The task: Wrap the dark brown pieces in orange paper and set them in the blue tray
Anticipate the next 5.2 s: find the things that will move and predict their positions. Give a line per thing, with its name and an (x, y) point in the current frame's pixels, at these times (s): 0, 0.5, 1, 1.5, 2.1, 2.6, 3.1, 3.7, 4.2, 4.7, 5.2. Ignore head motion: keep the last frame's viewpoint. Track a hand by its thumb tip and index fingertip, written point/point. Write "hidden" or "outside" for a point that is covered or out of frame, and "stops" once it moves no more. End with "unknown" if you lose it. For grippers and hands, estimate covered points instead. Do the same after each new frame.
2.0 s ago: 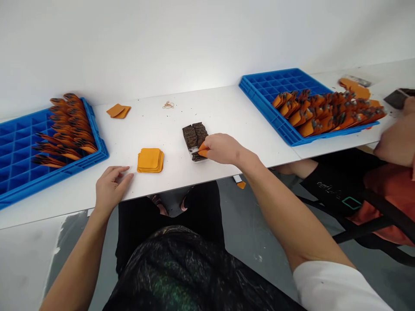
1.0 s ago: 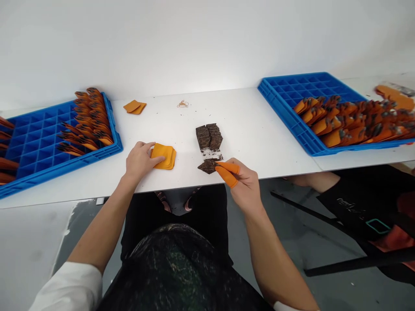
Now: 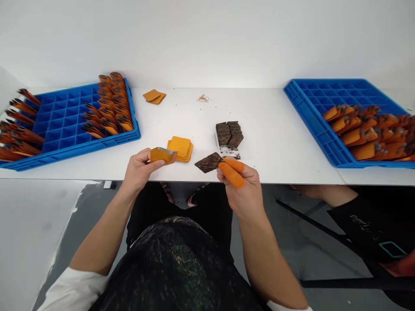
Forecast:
dark brown piece: (208, 162) (166, 160) (160, 162) (166, 160) hidden hidden hidden hidden hidden hidden hidden
orange paper sleeve: (163, 155) (158, 165) (158, 165) (157, 165) (160, 167) (148, 164) (134, 162) (75, 92) (91, 101) (93, 103) (95, 104)
left hand: (165, 161)/(161, 161) (166, 168)/(153, 175) (164, 168)/(157, 173) (163, 171)/(161, 171) (156, 170)/(157, 169) (145, 168)/(146, 167) (136, 168)/(137, 167) (65, 91)/(73, 91) (89, 100)/(94, 103) (91, 100)/(93, 102) (88, 102)/(95, 104)
right hand: (219, 165)/(215, 165) (176, 163)/(170, 161) (173, 166)/(163, 162) (174, 167)/(170, 163) (178, 166)/(171, 165) (168, 164)/(162, 164) (154, 164)/(148, 164) (186, 160)/(183, 153) stops

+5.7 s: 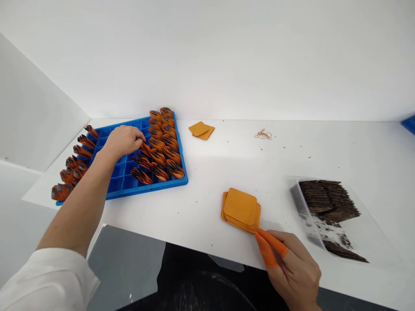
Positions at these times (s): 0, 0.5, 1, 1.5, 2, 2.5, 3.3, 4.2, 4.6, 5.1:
orange paper sleeve: (241, 206) (241, 206) (241, 206) (241, 206) (241, 206) (241, 206) (241, 206) (243, 206) (242, 206) (254, 220)
left hand: (140, 141)/(144, 143) (140, 143)/(145, 145) (139, 143)/(145, 144) (138, 146)/(147, 145) (144, 148)/(148, 150) (144, 154)/(143, 143) (165, 207)/(157, 191) (243, 215)/(225, 187) (238, 212)/(224, 189) (237, 218)/(227, 216)
right hand: (260, 236)/(255, 233) (259, 236)/(256, 233) (259, 236)/(256, 234) (258, 235)/(256, 233) (258, 236)/(255, 233) (257, 235)/(254, 233) (254, 239)/(248, 233) (339, 249)/(335, 251) (361, 251)/(355, 256) outside/(403, 253)

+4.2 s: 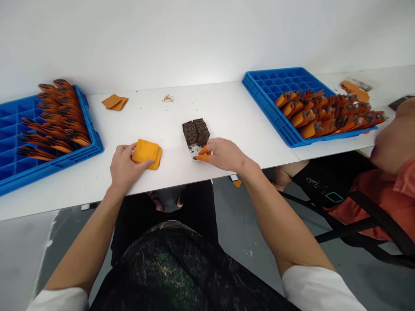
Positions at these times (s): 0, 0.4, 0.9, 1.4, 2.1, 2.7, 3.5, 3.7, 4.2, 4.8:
dark brown piece: hidden hidden (198, 139) (187, 151) (162, 163) (191, 160) (182, 175) (182, 175) (160, 174) (175, 178)
orange paper sleeve: (146, 151) (142, 150) (134, 149) (138, 156) (138, 156) (138, 156) (140, 154) (133, 154) (125, 154) (140, 155)
left hand: (151, 159)/(138, 145) (146, 158)/(136, 146) (137, 158)/(134, 161) (136, 159)/(130, 154) (151, 166)/(150, 172) (141, 152)/(135, 149) (143, 158)/(136, 152) (136, 157)/(133, 157) (131, 159)/(133, 162) (149, 159)/(136, 154)
right hand: (197, 156)/(200, 158) (202, 150)/(202, 155) (204, 136)/(203, 139) (192, 147)/(197, 149) (167, 163)/(172, 165) (191, 163)/(196, 163) (186, 177)/(191, 176) (187, 177)/(192, 176) (162, 175)/(169, 171) (179, 180)/(183, 176)

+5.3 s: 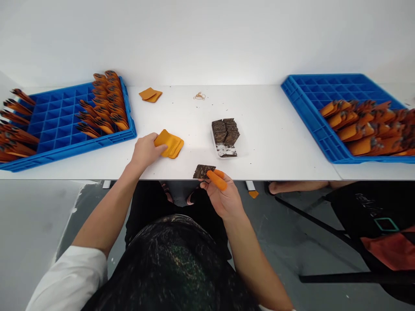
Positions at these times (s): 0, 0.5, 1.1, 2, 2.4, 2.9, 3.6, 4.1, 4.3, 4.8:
dark brown piece: (204, 172) (180, 171) (169, 175) (174, 169) (173, 169) (169, 169) (161, 169) (144, 176) (146, 175) (152, 177)
orange paper sleeve: (167, 142) (157, 166) (140, 173) (139, 173) (139, 174) (141, 173) (138, 179) (141, 177) (140, 177) (136, 177)
left hand: (167, 147)/(161, 144) (163, 169)/(167, 169) (156, 176)/(150, 181) (150, 177)/(141, 184) (149, 177)/(151, 180) (152, 176)/(145, 186) (147, 183)/(138, 190) (148, 181)/(138, 188) (149, 181)/(138, 188) (149, 181)/(144, 185)
right hand: (211, 175)/(214, 172) (185, 169)/(183, 170) (173, 171)/(171, 171) (175, 167)/(174, 168) (173, 166)/(170, 167) (171, 169)/(178, 169) (165, 169)/(168, 169) (152, 176)/(144, 175) (155, 175)/(147, 173) (160, 175)/(157, 177)

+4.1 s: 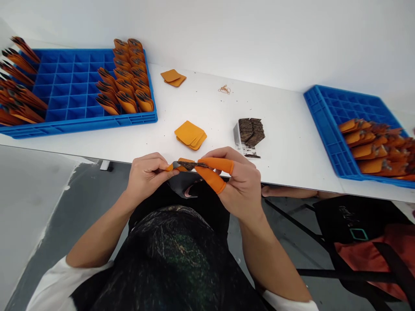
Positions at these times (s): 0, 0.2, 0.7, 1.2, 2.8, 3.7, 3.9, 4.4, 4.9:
orange paper sleeve: (181, 166) (181, 166) (182, 166) (179, 166) (91, 76) (104, 76) (106, 76) (104, 60) (107, 66)
left hand: (177, 170)/(166, 176) (177, 170)/(166, 176) (179, 170)/(172, 174) (178, 171)/(175, 171) (93, 73)/(93, 76) unknown
right hand: (199, 167)/(194, 164) (199, 166)/(193, 163) (200, 166)/(194, 168) (196, 169)/(191, 164) (215, 153)/(214, 147) (214, 152)/(214, 149) stops

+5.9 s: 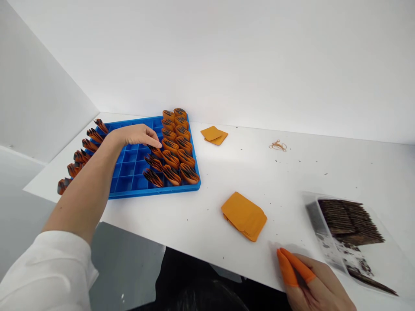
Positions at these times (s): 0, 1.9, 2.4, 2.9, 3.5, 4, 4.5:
left hand: (159, 146)/(157, 147) (158, 145)/(153, 144) (183, 206)/(177, 199) (215, 246)/(212, 244) (214, 246)/(212, 246) stops
right hand: (282, 253)/(281, 255) (278, 255)/(280, 257) (278, 258)/(271, 250) (275, 258)/(268, 247) (276, 259)/(269, 250) (275, 259)/(272, 253) (274, 259)/(272, 254)

